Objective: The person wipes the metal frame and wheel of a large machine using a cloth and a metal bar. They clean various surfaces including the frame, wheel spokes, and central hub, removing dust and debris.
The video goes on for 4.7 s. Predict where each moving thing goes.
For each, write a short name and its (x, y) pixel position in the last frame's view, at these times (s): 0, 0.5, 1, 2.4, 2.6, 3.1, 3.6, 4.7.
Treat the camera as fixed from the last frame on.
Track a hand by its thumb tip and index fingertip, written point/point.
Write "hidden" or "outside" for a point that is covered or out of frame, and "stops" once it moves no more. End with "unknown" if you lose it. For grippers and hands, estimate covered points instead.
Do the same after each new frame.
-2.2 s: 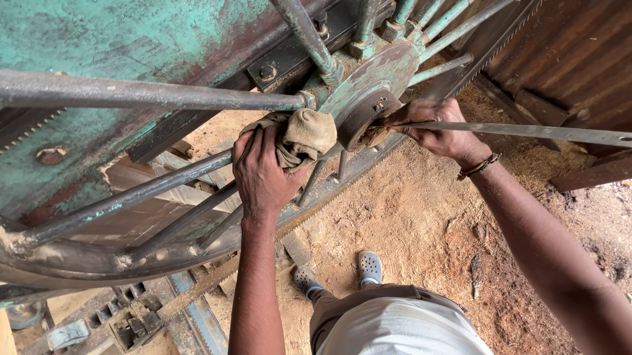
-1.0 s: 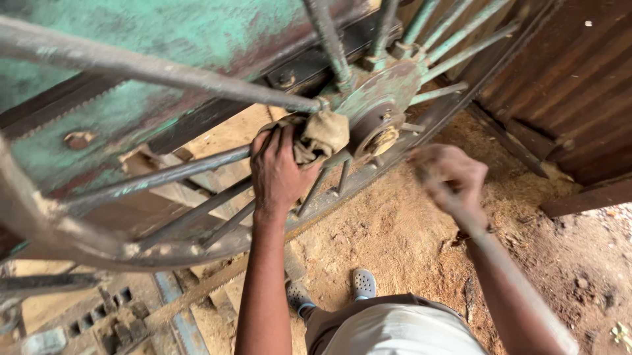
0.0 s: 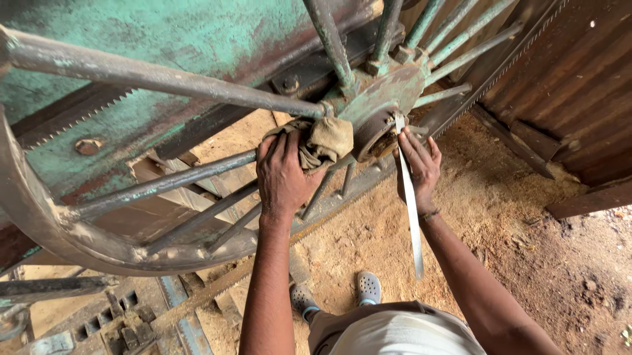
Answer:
khaki cloth rag: (321, 142) (321, 141) (326, 140) (340, 159) (403, 167) (370, 197) (378, 172) (353, 198)
flat metal bar: (409, 194) (437, 217) (437, 200) (513, 178) (523, 178) (555, 171) (553, 180) (512, 215)
left hand: (328, 160)/(301, 130) (328, 158)/(300, 129) (330, 160)/(303, 129) (355, 174)/(331, 135) (409, 186)/(390, 154) (367, 181)/(369, 177) (372, 172)/(374, 185) (371, 214)/(369, 176)
right hand: (396, 149)/(400, 137) (412, 159)/(414, 150) (396, 151)/(396, 139) (461, 156)/(442, 158) (439, 170)/(426, 169) (514, 142)/(495, 140) (510, 158)/(497, 157) (467, 164)/(466, 162)

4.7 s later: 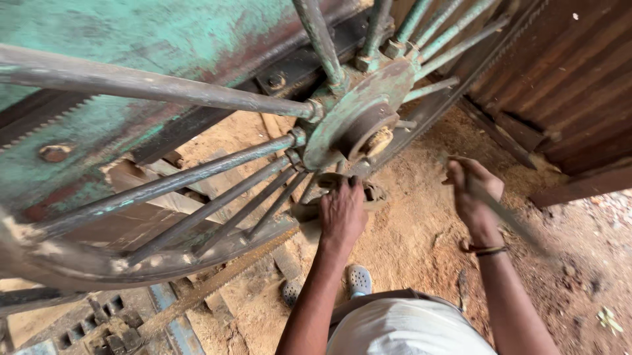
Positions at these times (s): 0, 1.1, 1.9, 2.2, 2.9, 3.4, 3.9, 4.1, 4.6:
khaki cloth rag: (341, 194) (363, 115) (397, 157) (368, 138) (360, 214) (361, 189) (426, 122) (398, 124) (364, 198)
flat metal bar: (499, 209) (531, 211) (524, 212) (517, 219) (416, 182) (334, 211) (281, 165) (257, 102) (298, 117)
left hand: (359, 210)/(357, 171) (408, 124)/(397, 93) (393, 176)/(382, 143) (397, 139)/(405, 120) (362, 186)/(356, 157) (325, 183)/(339, 202) (289, 150)/(295, 152) (255, 101)/(252, 107) (285, 122)/(279, 134)
right hand: (455, 158)/(453, 156) (493, 174)/(482, 175) (487, 176)/(478, 174) (471, 180)/(465, 177) (403, 194)/(401, 191) (393, 193)/(379, 186) (428, 122)/(421, 117) (368, 132)/(374, 123) (382, 191)/(385, 179)

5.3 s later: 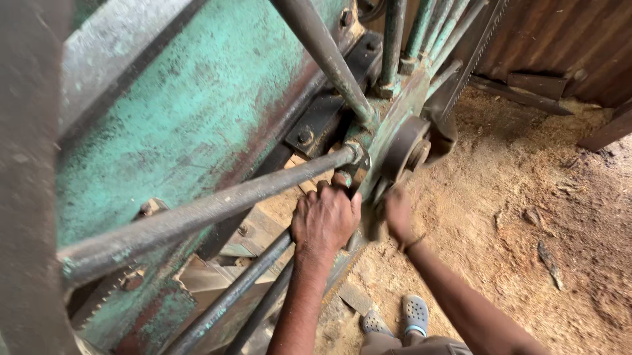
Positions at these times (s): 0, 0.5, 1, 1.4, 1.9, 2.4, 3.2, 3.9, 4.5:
khaki cloth rag: (425, 158) (442, 108) (428, 145) (440, 184) (434, 132) (413, 164) (446, 119) (416, 193) (398, 172)
left hand: (358, 192)/(338, 211) (348, 189)/(335, 195) (354, 190)/(333, 182) (350, 188)/(334, 186) (354, 193)/(337, 191) (352, 190)/(334, 193) (353, 188)/(335, 196) (354, 186)/(331, 190) (355, 195)/(334, 186)
right hand: (384, 192)/(380, 188) (443, 114)/(432, 116) (397, 188)/(393, 181) (461, 176)/(453, 177) (438, 122)/(432, 110) (447, 149)/(425, 147) (408, 122)/(416, 109) (402, 214)/(391, 206) (399, 150)/(394, 143)

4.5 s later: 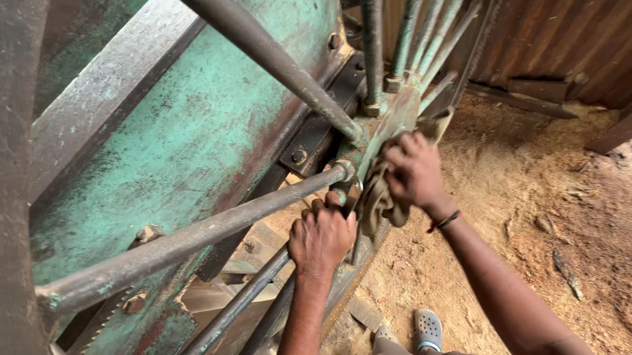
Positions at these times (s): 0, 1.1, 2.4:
khaki cloth rag: (390, 187) (415, 202) (399, 61)
flat metal bar: (352, 199) (348, 193) (354, 178)
left hand: (349, 212)/(329, 203) (348, 210)/(329, 220) (342, 201)/(330, 206)
right hand: (390, 166)/(384, 160) (415, 182)/(418, 184) (363, 145)/(363, 126)

